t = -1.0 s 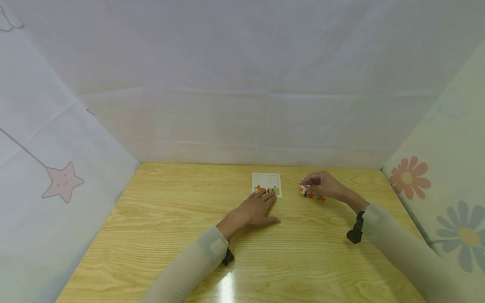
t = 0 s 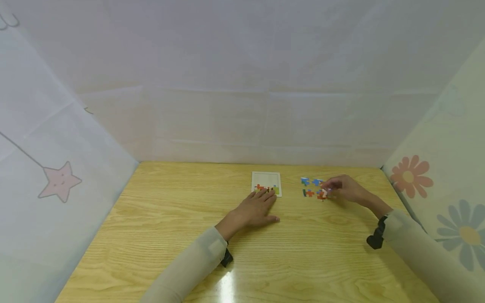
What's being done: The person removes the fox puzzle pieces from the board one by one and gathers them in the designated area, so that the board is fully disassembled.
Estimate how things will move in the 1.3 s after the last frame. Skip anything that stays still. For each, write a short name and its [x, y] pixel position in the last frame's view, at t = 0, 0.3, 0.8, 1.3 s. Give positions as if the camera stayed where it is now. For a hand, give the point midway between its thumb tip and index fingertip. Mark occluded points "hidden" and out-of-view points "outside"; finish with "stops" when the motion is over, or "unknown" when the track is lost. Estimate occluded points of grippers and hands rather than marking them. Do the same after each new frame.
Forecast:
white, orange and blue puzzle piece: [325, 193] [330, 193] [335, 194] [334, 196]

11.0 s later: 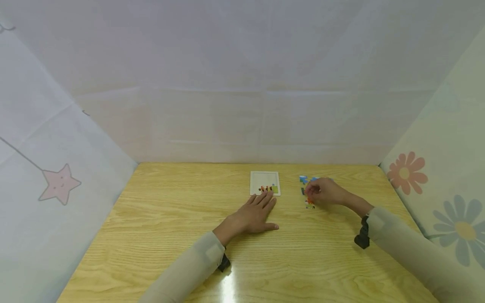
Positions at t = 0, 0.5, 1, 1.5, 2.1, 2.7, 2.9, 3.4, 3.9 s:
right hand: [302, 196] [289, 191] [276, 184] [267, 180] [260, 182] [259, 182] stops

